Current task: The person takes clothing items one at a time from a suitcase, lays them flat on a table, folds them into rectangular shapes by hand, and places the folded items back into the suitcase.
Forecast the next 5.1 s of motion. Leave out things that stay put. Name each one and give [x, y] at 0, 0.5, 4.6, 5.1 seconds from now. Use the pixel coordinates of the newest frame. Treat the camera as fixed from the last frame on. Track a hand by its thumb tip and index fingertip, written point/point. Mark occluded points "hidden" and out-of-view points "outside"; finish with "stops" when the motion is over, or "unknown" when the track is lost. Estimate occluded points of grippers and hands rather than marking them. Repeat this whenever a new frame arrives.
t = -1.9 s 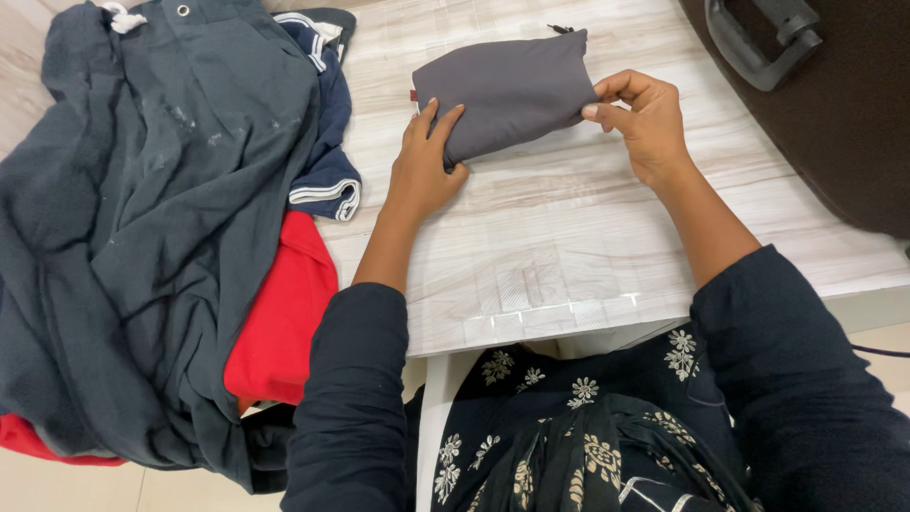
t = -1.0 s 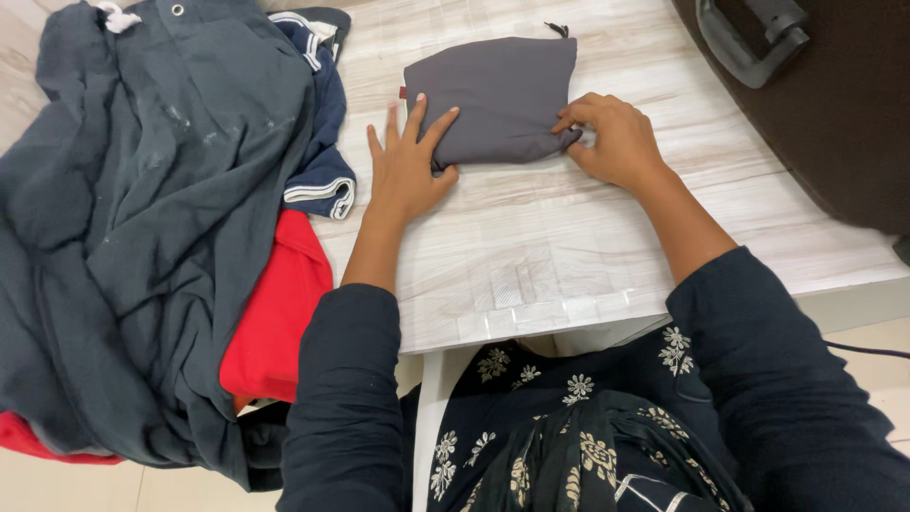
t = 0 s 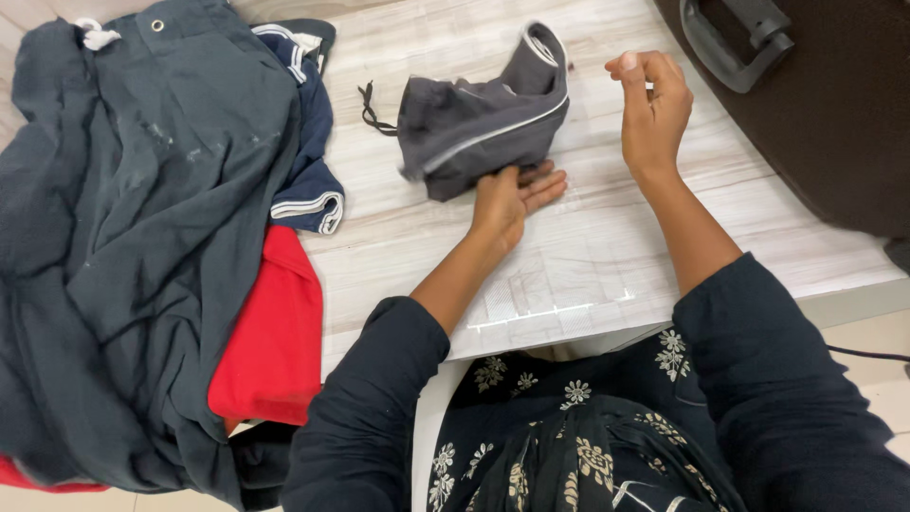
left hand: [511, 158]/[538, 155] [504, 167]/[540, 184] [562, 110]/[559, 103] [274, 214]/[235, 181]
right hand: [621, 60]/[608, 71] [511, 173]/[512, 118] [546, 131]/[538, 86] [318, 177]/[313, 171]

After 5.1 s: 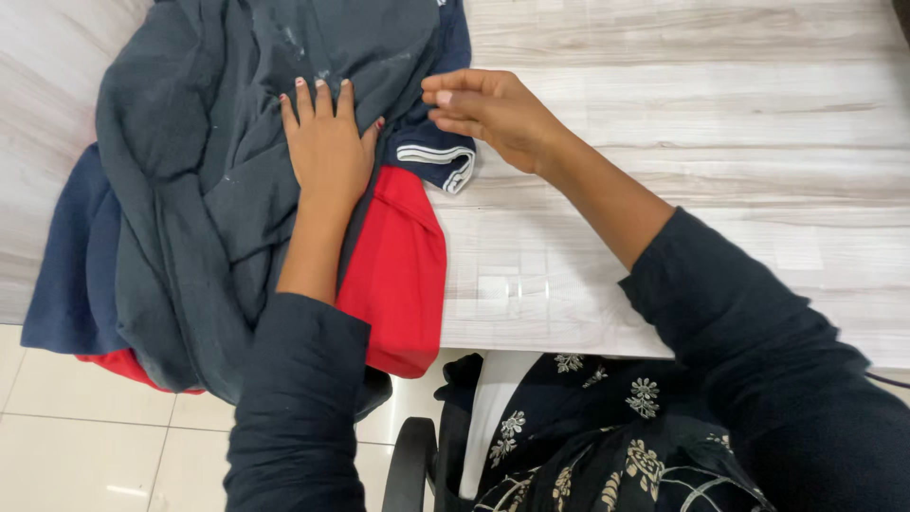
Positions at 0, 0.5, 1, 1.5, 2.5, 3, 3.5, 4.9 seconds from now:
dark gray sweatpants: [235, 178] [285, 169] [541, 119] [733, 231] [725, 159] [690, 188] [684, 145] [647, 209]
left hand: [378, 126]/[345, 78] [424, 136]/[426, 100] [510, 236]/[442, 133] [718, 423]/[725, 362] outside [573, 63]/outside outside [579, 64]/[574, 46]
right hand: [445, 101]/[434, 88] [451, 35]/[412, 55] outside [742, 27]/[767, 11] [822, 37]/[833, 3] outside outside outside

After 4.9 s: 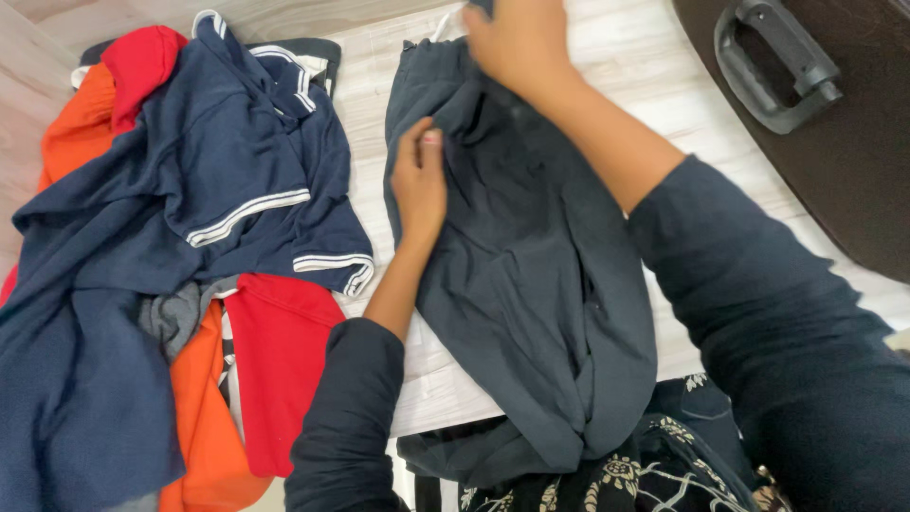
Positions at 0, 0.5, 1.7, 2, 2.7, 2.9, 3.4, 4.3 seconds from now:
dark gray sweatpants: [523, 249] [509, 251] [486, 211] [482, 222] [501, 254] [494, 251] [500, 234] [488, 249]
left hand: [433, 135]/[428, 118] [432, 150]/[387, 100] [431, 41]/[436, 24] [470, 208]/[462, 175] [551, 348]/[543, 314] [446, 240]/[462, 230] [468, 212]/[426, 169] [460, 261]/[453, 215]
right hand: [472, 18]/[495, 19] [502, 180]/[495, 135] [542, 77]/[545, 83] [510, 141]/[553, 131] [566, 171]/[601, 193] [465, 299]/[500, 290] [502, 346]/[494, 290] [528, 277]/[568, 260]

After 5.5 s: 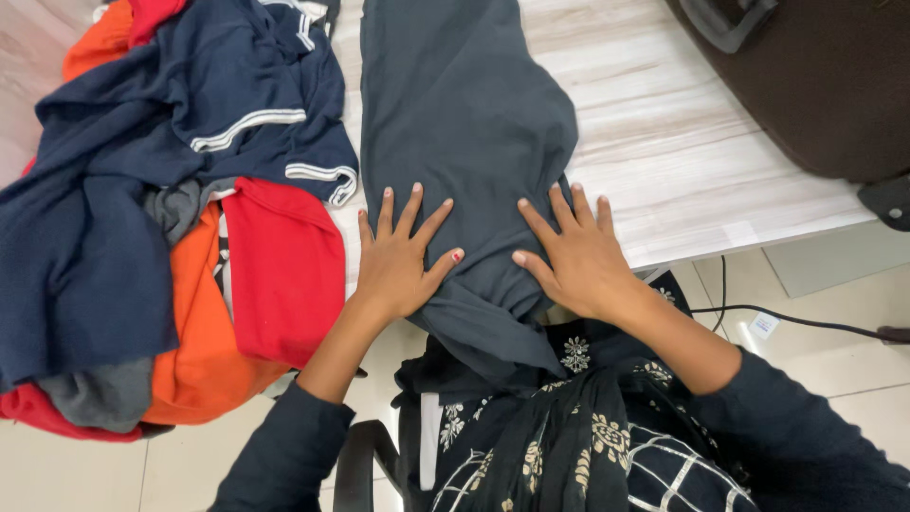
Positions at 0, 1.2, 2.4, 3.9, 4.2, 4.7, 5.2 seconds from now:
dark gray sweatpants: [469, 164] [511, 154] [500, 139] [496, 159] [498, 161] [512, 149] [505, 129]
left hand: [460, 255]/[447, 201] [420, 59]/[428, 42] [480, 151]/[502, 149] [419, 259]/[417, 242] [470, 206]/[448, 157] [481, 103]/[473, 69] [400, 100]/[424, 65]
right hand: [521, 257]/[526, 202] [574, 40]/[576, 35] [524, 146]/[521, 130] [588, 225]/[583, 201] [539, 188]/[550, 133] [541, 74]/[545, 43] [589, 58]/[580, 42]

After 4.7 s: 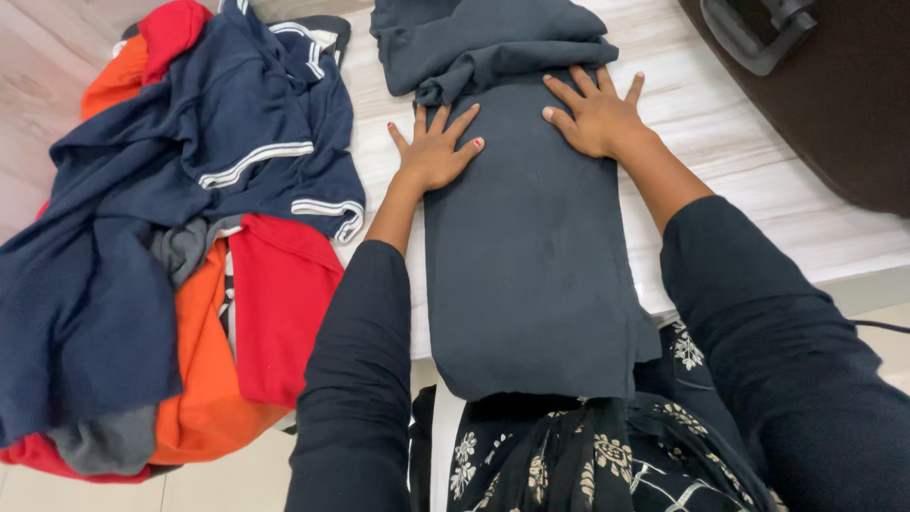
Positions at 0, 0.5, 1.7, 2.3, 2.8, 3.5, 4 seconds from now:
dark gray sweatpants: [519, 185] [510, 167] [515, 153] [508, 159] [518, 206] [517, 297] [501, 174]
left hand: [485, 143]/[476, 108] [404, 142]/[427, 107] [496, 243]/[459, 208] [479, 311]/[485, 301] [486, 377]/[483, 358] [464, 498]/[474, 488] [374, 11]/outside
right hand: [545, 110]/[548, 79] [594, 93]/[584, 79] [581, 200]/[561, 208] [532, 221]/[528, 225] [567, 356]/[535, 299] [491, 267]/[476, 253] [584, 19]/[546, 37]

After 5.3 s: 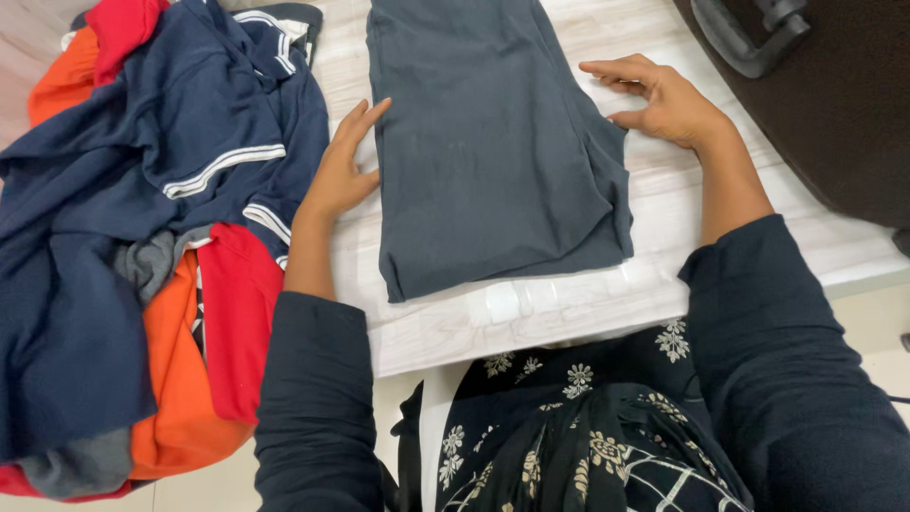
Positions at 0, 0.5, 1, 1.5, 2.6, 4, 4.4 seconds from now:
dark gray sweatpants: [495, 149] [489, 152] [489, 143] [498, 171] [487, 174] [486, 127] [488, 136]
left hand: [385, 173]/[382, 108] [410, 204]/[387, 204] [410, 273]/[370, 250] [337, 284]/[357, 232] [425, 258]/[444, 244] [357, 186]/[350, 135] [386, 207]/[378, 126]
right hand: [615, 126]/[589, 76] [580, 193]/[573, 178] [597, 254]/[592, 212] [663, 187]/[646, 127] [579, 192]/[532, 199] [627, 104]/[616, 74] [635, 138]/[578, 73]

